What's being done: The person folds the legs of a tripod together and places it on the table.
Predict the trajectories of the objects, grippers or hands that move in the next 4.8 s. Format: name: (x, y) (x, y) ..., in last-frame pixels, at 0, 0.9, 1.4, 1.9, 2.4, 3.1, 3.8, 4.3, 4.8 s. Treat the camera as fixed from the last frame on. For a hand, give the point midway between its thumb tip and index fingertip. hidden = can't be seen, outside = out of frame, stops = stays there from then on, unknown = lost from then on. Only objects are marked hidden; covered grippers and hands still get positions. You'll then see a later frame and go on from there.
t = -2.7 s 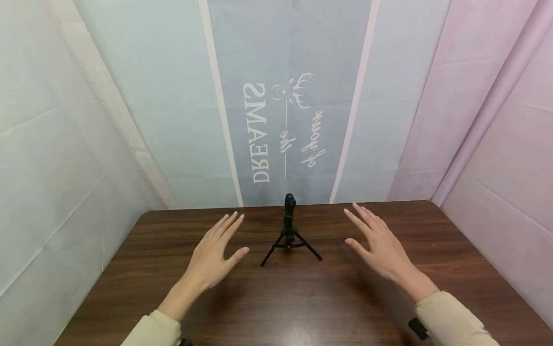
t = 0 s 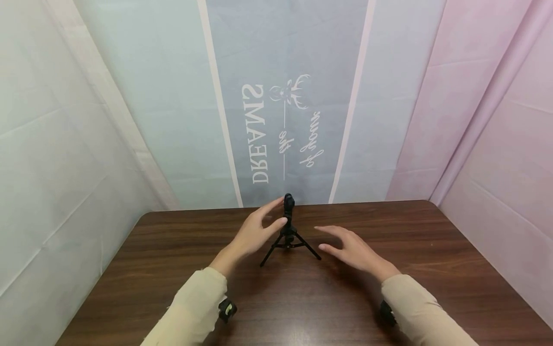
left hand: (290, 209) (296, 204) stops
right hand: (322, 239) (314, 247) (315, 253) (315, 256) (316, 258) (312, 257) (312, 256) (310, 255) (308, 254)

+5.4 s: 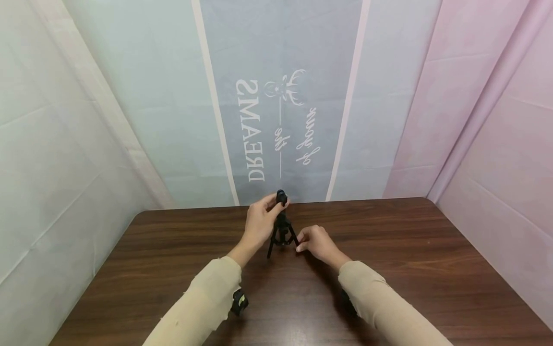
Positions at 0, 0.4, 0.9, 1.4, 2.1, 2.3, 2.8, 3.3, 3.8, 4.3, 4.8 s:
black mini tripod: (282, 222) (281, 221) (280, 220) (280, 219) (278, 220) (277, 220) (269, 221) (260, 221) (260, 223) (263, 224) (269, 222)
left hand: (292, 199) (291, 198) (289, 197) (288, 196) (287, 200) (284, 201) (266, 203) (244, 203) (237, 210) (242, 211) (247, 215)
right hand: (300, 250) (298, 249) (296, 247) (295, 245) (294, 247) (295, 246) (300, 240) (304, 233) (302, 237) (304, 235) (311, 231)

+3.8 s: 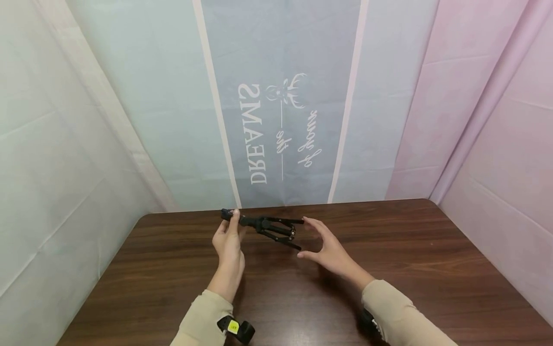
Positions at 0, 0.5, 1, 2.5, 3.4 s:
black mini tripod: (262, 225) (265, 226) (272, 224) (278, 221) (277, 227)
left hand: (240, 211) (244, 213) (250, 216) (256, 223) (259, 231)
right hand: (304, 238) (306, 237) (313, 232) (320, 221) (316, 227)

